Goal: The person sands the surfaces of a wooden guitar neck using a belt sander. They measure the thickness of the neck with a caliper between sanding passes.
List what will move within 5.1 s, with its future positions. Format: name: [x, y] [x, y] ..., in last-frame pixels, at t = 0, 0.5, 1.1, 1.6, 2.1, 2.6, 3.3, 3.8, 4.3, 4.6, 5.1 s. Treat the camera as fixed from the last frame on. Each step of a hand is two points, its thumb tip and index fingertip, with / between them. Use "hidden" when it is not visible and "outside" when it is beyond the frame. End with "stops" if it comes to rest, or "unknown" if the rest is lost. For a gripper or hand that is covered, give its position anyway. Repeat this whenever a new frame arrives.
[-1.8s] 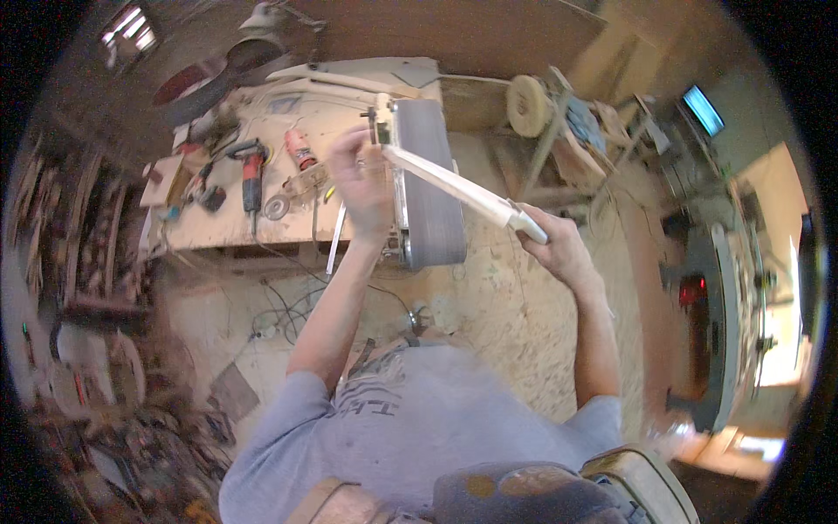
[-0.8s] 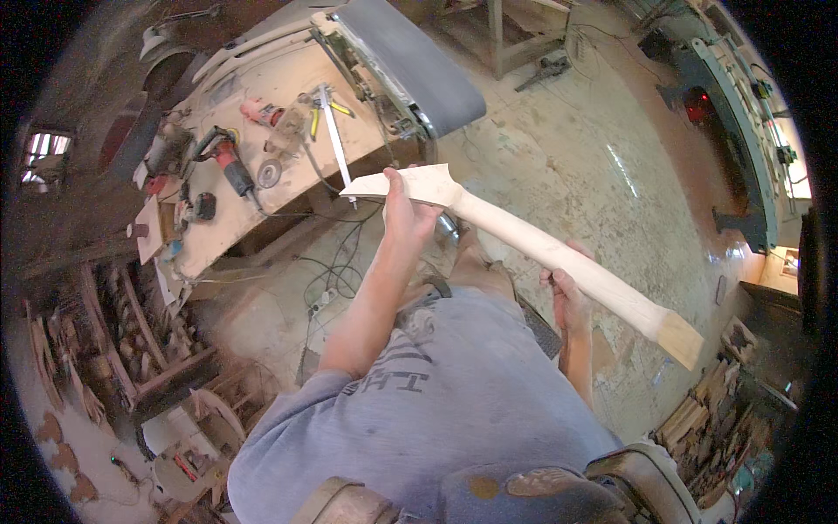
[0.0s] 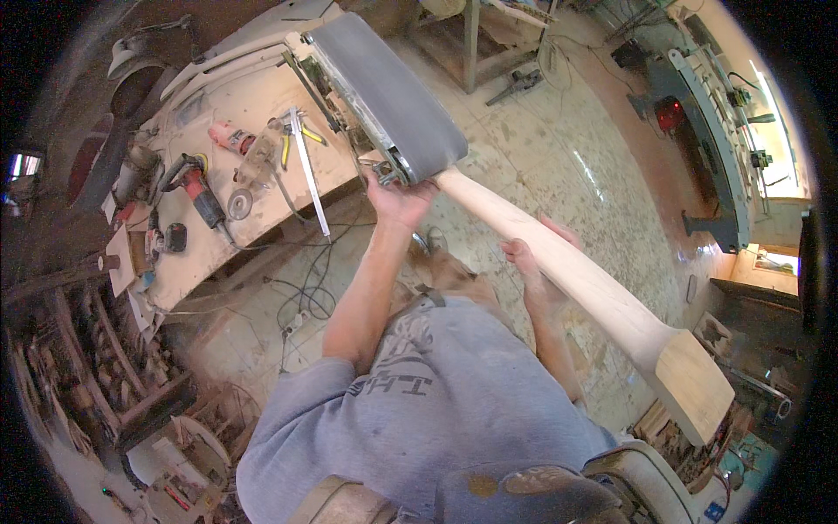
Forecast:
wooden guitar neck: [540, 241] [545, 241] [542, 242] [537, 246] [539, 240] [547, 237] [543, 229] [546, 227] [546, 224] [550, 220] [554, 267]
left hand: [367, 163]/[407, 144] [372, 160]/[413, 139] [369, 162]/[415, 138] [362, 163]/[409, 143] [361, 167]/[408, 143] [364, 173]/[407, 150] [363, 163]/[407, 146] [361, 166]/[405, 145] [366, 161]/[405, 145] [364, 162]/[405, 144] [376, 190]/[434, 163]
right hand: [516, 242]/[546, 222] [519, 236]/[550, 218] [512, 243]/[552, 225] [500, 243]/[538, 223] [502, 244]/[540, 218] [504, 238]/[545, 212] [504, 226]/[535, 205] [502, 222]/[533, 201] [503, 215]/[532, 197] [501, 213]/[532, 193] [551, 287]/[579, 261]

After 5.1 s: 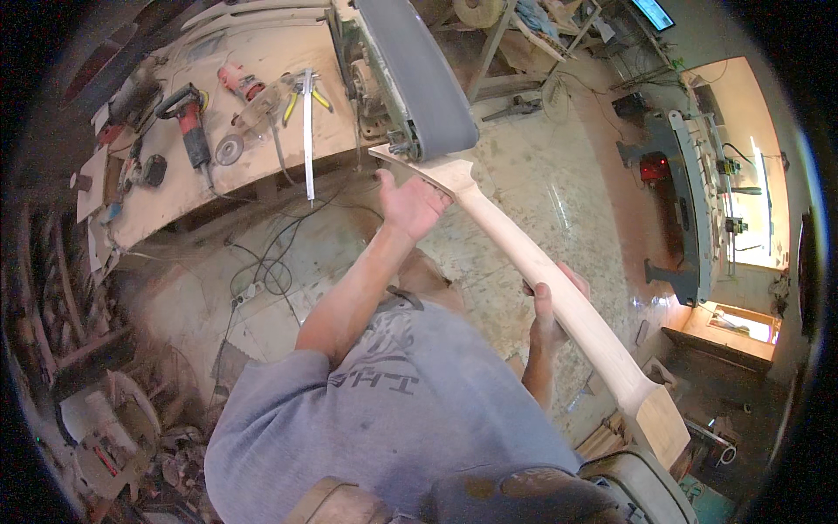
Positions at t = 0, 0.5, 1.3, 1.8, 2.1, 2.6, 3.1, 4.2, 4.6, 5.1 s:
wooden guitar neck: [537, 267] [541, 242] [549, 249] [574, 264] [570, 262] [588, 284] [574, 270] [499, 248] [392, 244] [315, 343]
left hand: [377, 162]/[439, 151] [373, 138]/[423, 127] [373, 148]/[433, 138] [385, 159]/[456, 151] [385, 155]/[459, 147] [390, 164]/[468, 159] [381, 151]/[462, 145] [353, 170]/[383, 164] [277, 266]/[288, 239] [303, 335]/[307, 327]
right hand: [534, 283]/[561, 266] [507, 229]/[539, 220] [501, 230]/[541, 214] [534, 250]/[569, 236] [523, 247]/[566, 231] [534, 281]/[577, 260] [520, 251]/[566, 234] [493, 257]/[509, 233] [461, 263]/[444, 230] [386, 329]/[373, 327]

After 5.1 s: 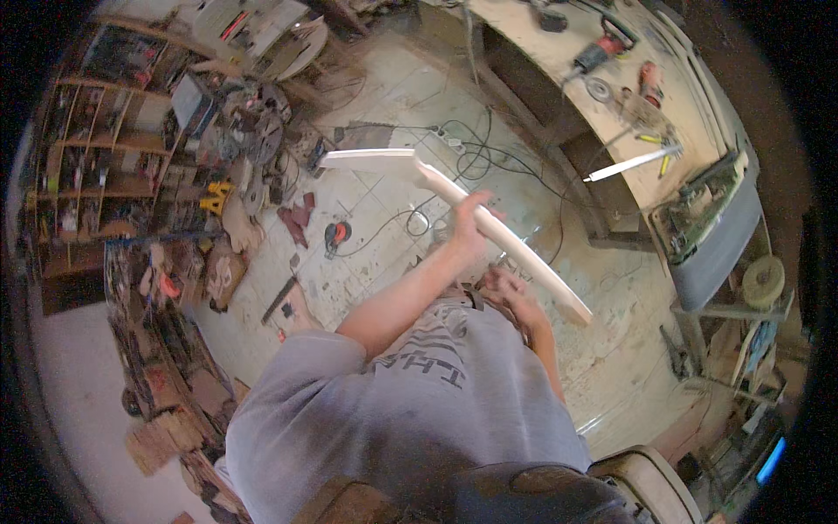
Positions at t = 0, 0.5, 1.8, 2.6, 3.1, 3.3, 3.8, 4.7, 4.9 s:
wooden guitar neck: [471, 210] [332, 220] [330, 168] [385, 117] [425, 104] [423, 114] [412, 74] [355, 94] [353, 100]
left hand: [481, 195]/[483, 199] [326, 203]/[327, 204] [350, 165]/[341, 165] [402, 124]/[397, 118] [439, 121]/[438, 119] [444, 124]/[448, 125] [437, 71]/[435, 76] [301, 64]/[333, 55] [316, 68]/[339, 65]
right hand: [504, 278]/[495, 266] [518, 242]/[520, 244] [503, 320]/[507, 322] [494, 300]/[496, 302] [528, 226]/[531, 227] [532, 210]/[534, 211] [486, 175]/[492, 170] [435, 189]/[455, 165] [426, 185]/[435, 181]

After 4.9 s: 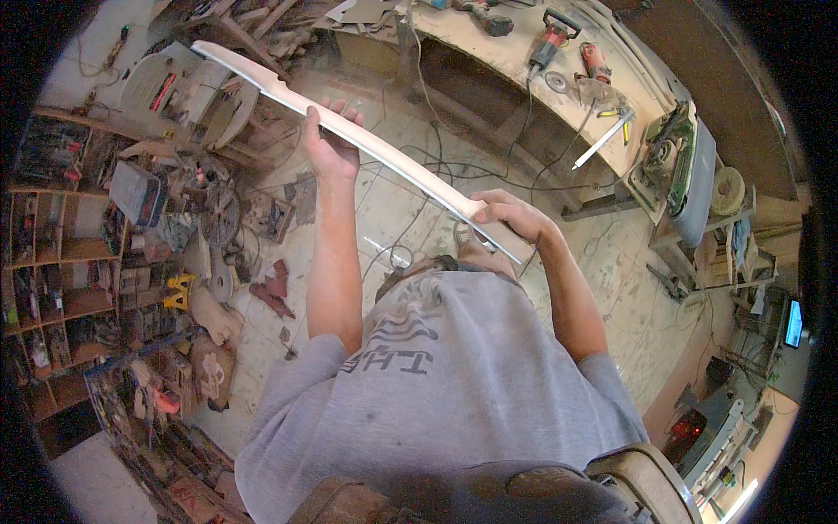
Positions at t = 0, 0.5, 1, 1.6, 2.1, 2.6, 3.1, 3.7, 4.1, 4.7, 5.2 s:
wooden guitar neck: [363, 141] [368, 159] [364, 148] [361, 146] [357, 141] [350, 105] [363, 112] [379, 117] [460, 156] [488, 158] [474, 190]
left hand: [304, 111]/[326, 105] [331, 122]/[326, 119] [301, 97]/[310, 95] [277, 102]/[305, 86] [320, 138]/[358, 119] [322, 114]/[363, 114] [231, 86]/[272, 72] [228, 71]/[271, 58] [368, 31]/[388, 47] [435, 43]/[442, 47] [409, 147]/[384, 128]
right hand: [476, 216]/[468, 210] [476, 209]/[451, 239] [498, 244]/[471, 245] [483, 262]/[481, 232] [455, 239]/[473, 214] [452, 239]/[450, 228] [471, 232]/[471, 209] [471, 227]/[478, 201] [464, 206]/[469, 186] [465, 183]/[470, 173] [492, 216]/[495, 207]

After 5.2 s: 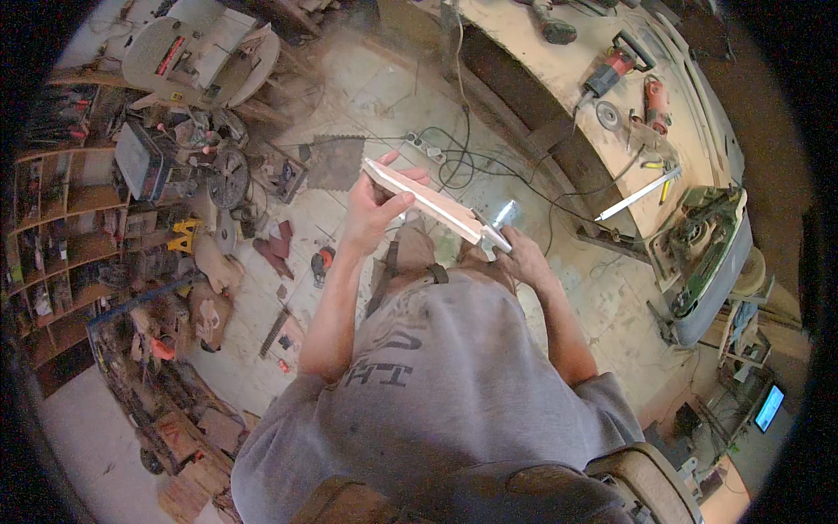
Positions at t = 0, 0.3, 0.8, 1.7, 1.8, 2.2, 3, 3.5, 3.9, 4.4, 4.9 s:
wooden guitar neck: [482, 233] [446, 226] [427, 218] [514, 269] [529, 278] [566, 316] [595, 351] [592, 358] [586, 347] [615, 422] [624, 398]
dark plastic stool: hidden hidden hidden hidden hidden hidden [435, 350] [453, 305] hidden hidden hidden
left hand: [415, 194]/[394, 154] [351, 180]/[354, 153] [332, 153]/[345, 134] [461, 163]/[471, 168] [475, 182]/[480, 186] [436, 261]/[436, 259] [468, 328]/[465, 328] [482, 284]/[478, 284] [454, 253]/[450, 251] [558, 228]/[559, 219] [593, 365]/[616, 351]
right hand: [498, 251]/[504, 241] [473, 252]/[479, 238] [450, 249]/[456, 230] [518, 291]/[517, 294] [534, 298]/[524, 305] [575, 323]/[555, 339] [599, 359]/[597, 362] [594, 367]/[591, 368] [586, 352]/[578, 352] [604, 417]/[604, 422] [631, 418]/[643, 403]

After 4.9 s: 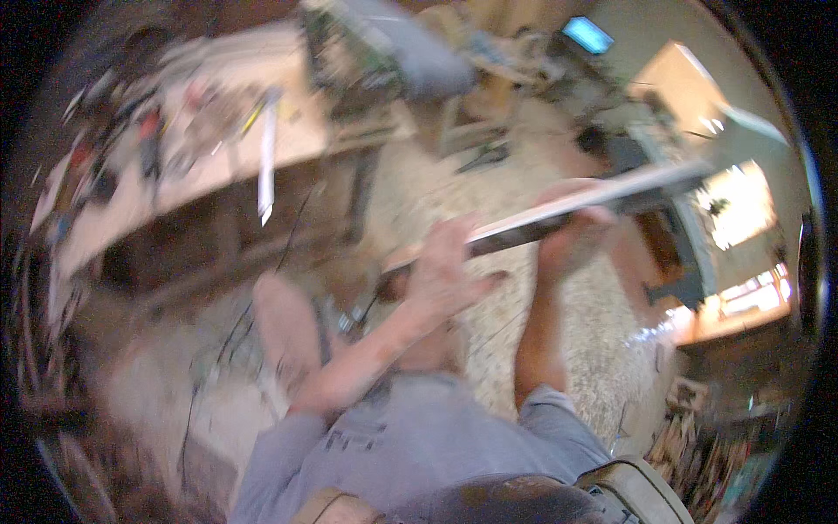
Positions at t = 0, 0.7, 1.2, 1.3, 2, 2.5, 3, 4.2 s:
wooden guitar neck: [563, 214] [510, 138] [493, 137] [497, 139] [497, 143] [495, 150] stops
left hand: [496, 267]/[478, 223] [454, 230]/[442, 213] [456, 206]/[440, 190] [456, 207]/[442, 190] [457, 212]/[444, 192] [459, 218]/[447, 197] [462, 222]/[453, 201] [460, 226]/[453, 205]
right hand: [602, 199]/[577, 176] [624, 4]/outside [606, 18]/[593, 15] [610, 22]/[597, 18] [620, 31]/[603, 29] [615, 34]/[596, 31] [604, 31]/[586, 31] [597, 30]/[574, 37]

